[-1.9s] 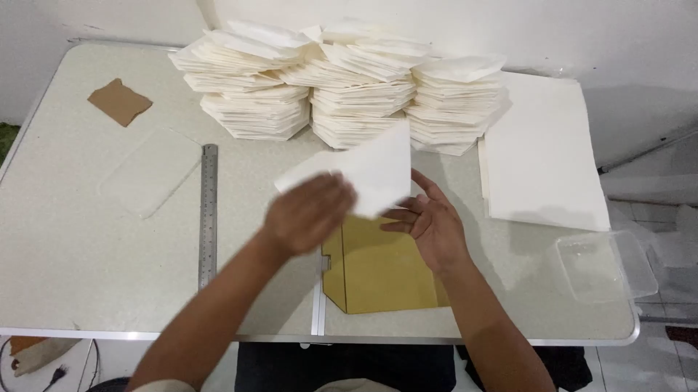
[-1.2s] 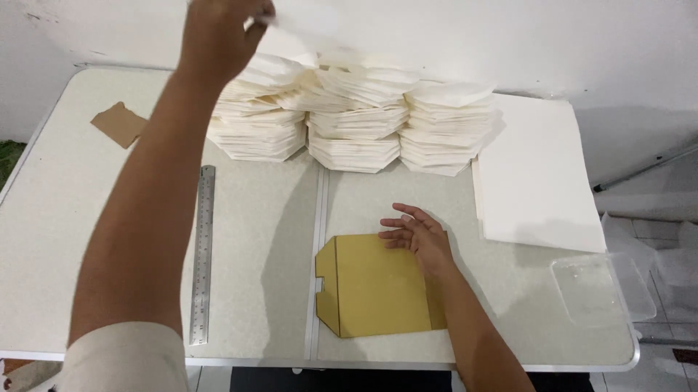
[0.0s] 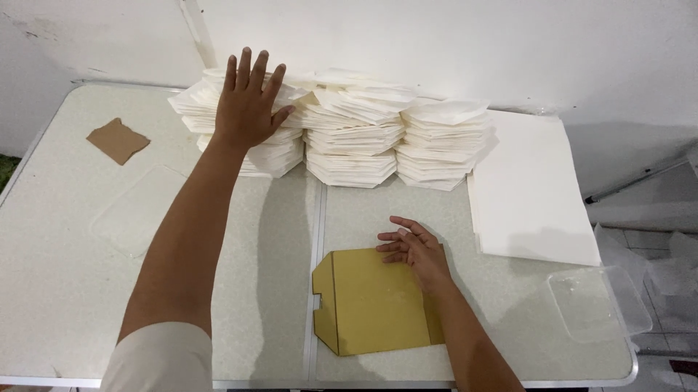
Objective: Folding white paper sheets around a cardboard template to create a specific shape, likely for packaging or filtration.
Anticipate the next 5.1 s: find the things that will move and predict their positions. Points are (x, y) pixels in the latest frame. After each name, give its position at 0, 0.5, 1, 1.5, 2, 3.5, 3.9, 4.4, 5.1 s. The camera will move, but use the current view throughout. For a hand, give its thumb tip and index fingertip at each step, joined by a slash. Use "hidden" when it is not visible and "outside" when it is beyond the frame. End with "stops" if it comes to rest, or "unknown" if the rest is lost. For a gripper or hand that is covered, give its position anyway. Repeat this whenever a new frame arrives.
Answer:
folded white paper bag: (273, 79) (256, 80) (252, 81) (249, 73) stops
yellow-brown cardboard template: (382, 301) (382, 301) (382, 301) (382, 301) (391, 296) (388, 299) (382, 305) (409, 287) (409, 285)
white paper sheet: (530, 187) (530, 187) (530, 187) (530, 187) (530, 187) (542, 204) (404, 240) (323, 293) (327, 304)
left hand: (295, 105)/(282, 65) (309, 80)/(296, 70) (284, 80)/(291, 69) (274, 86)/(277, 69) (358, 269)/(361, 247) (359, 266)/(358, 249) (354, 261)/(353, 227) (247, 191)/(291, 200) (275, 233)/(275, 214)
right hand: (400, 230)/(389, 220) (399, 230)/(390, 220) (399, 230)/(389, 221) (399, 231)/(390, 221) (467, 228)/(490, 215) (562, 186)/(552, 173) (428, 269)/(400, 266) outside (408, 303)/(447, 240)

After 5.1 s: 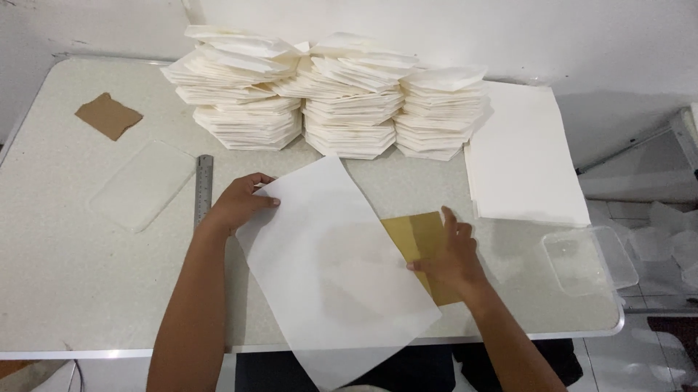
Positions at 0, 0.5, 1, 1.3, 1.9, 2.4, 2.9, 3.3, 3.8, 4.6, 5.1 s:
yellow-brown cardboard template: (414, 248) (455, 207) (470, 174) (400, 239) (390, 227) (384, 226) (382, 224) (368, 235) (361, 226) stops
white paper sheet: (333, 272) (348, 259) (358, 263) (353, 289) (354, 292) (348, 285) (349, 285) (349, 284) (347, 259) stops
left hand: (280, 205)/(278, 186) (282, 201)/(281, 190) (286, 213)/(271, 220) (284, 237)/(280, 243) (291, 215)/(291, 217) (285, 211)/(283, 210) (283, 204)/(282, 214) (291, 205)/(291, 207) (277, 203)/(274, 197) (283, 203)/(271, 186) (307, 221)/(283, 162)
right hand: (411, 268)/(448, 207) (505, 188)/(510, 165) (549, 122)/(543, 81) (418, 187)/(409, 162) (410, 167)/(396, 152) (395, 164)/(382, 151) (399, 164)/(385, 151) (372, 177)/(358, 165) (343, 280)/(346, 227) (342, 272)/(335, 251) (371, 278)/(378, 223)

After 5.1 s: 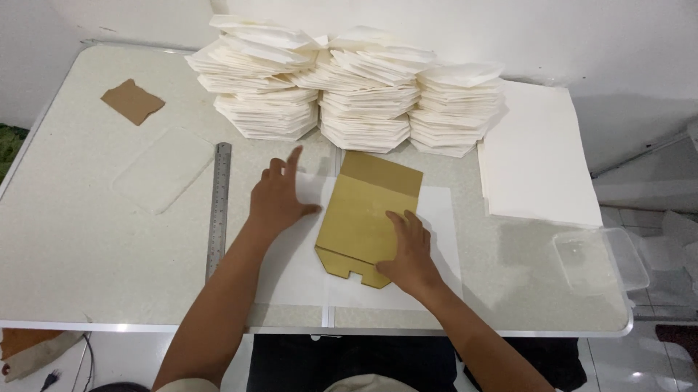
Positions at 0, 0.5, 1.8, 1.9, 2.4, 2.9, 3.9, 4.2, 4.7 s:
yellow-brown cardboard template: (369, 218) (369, 216) (365, 195) (366, 195) (366, 189) (368, 186) (366, 190) stops
left hand: (319, 209)/(298, 150) (317, 212)/(310, 168) (319, 199)/(316, 184) (319, 200)/(317, 185) (316, 197)/(318, 184) (304, 192)/(295, 169) (281, 189)/(285, 173) (280, 190)/(286, 174) (303, 181)/(305, 165)
right hand: (380, 267)/(388, 214) (413, 239)/(405, 213) (415, 150)/(409, 157) (417, 149)/(410, 156) (412, 138)/(407, 136) (417, 174)/(426, 156) (351, 285)/(377, 266) (350, 285)/(373, 266) (348, 285)/(368, 264)

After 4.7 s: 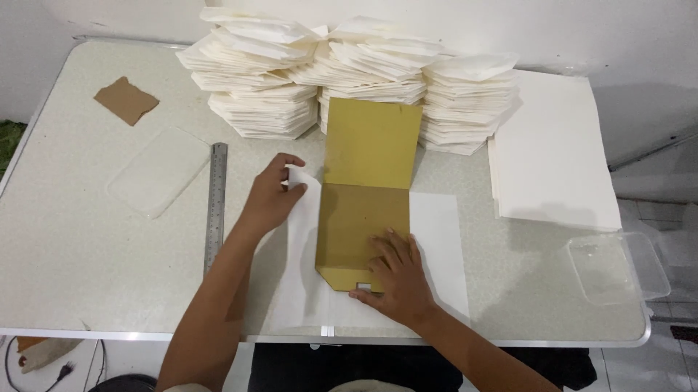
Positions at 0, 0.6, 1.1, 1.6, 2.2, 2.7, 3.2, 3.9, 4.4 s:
left hand: (301, 185)/(303, 168) (368, 202)/(369, 190) (349, 253)/(358, 221) (351, 256)/(360, 223) (355, 257)/(362, 222) (356, 257)/(364, 222) (357, 253)/(364, 220) (370, 246)/(363, 211) (356, 328)/(376, 283)
right hand: (349, 293)/(371, 271) (365, 292)/(364, 262) (375, 282)/(373, 256) (388, 268)/(363, 248) (415, 178)/(416, 161) (413, 179)/(412, 169) (410, 184)/(413, 166) (370, 227)/(365, 198) (362, 230)/(361, 200)

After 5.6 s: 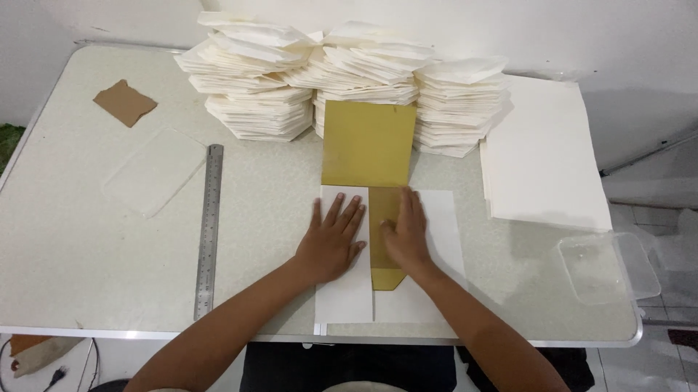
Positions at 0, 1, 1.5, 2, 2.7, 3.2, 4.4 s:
left hand: (364, 242)/(363, 210) (363, 242)/(363, 210) (361, 240)/(361, 208) (358, 239)/(363, 210) (368, 252)/(370, 214) (362, 244)/(369, 212) (376, 281)/(371, 214)
right hand: (385, 219)/(403, 186) (437, 213)/(456, 178) (364, 221)/(359, 179) (364, 229)/(354, 194) (374, 223)/(373, 200) (375, 321)/(378, 311) (381, 267)/(388, 210)

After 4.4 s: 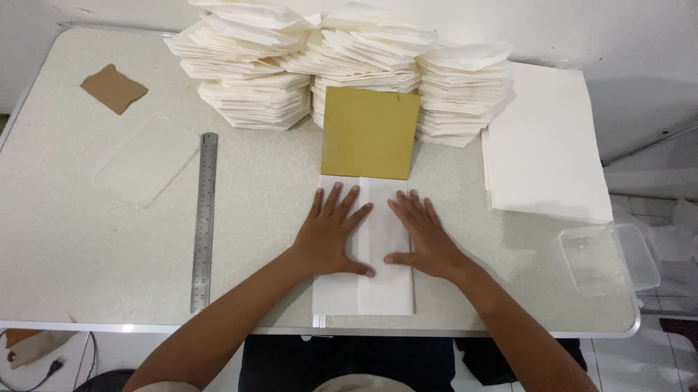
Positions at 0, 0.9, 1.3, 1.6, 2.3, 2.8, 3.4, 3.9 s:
white paper sheet: (364, 245) (361, 247) (362, 247) (361, 247) (361, 231) stops
left hand: (376, 274)/(371, 206) (370, 283)/(371, 207) (369, 281)/(370, 204) (367, 288)/(369, 204) (369, 269)/(369, 193) (368, 273)/(369, 195) stops
right hand: (381, 259)/(388, 202) (344, 239)/(354, 198) (349, 284)/(374, 230) (363, 348)/(398, 278) (381, 254)/(400, 204) (376, 284)/(391, 219) (378, 205)/(395, 176) (388, 272)/(396, 235)

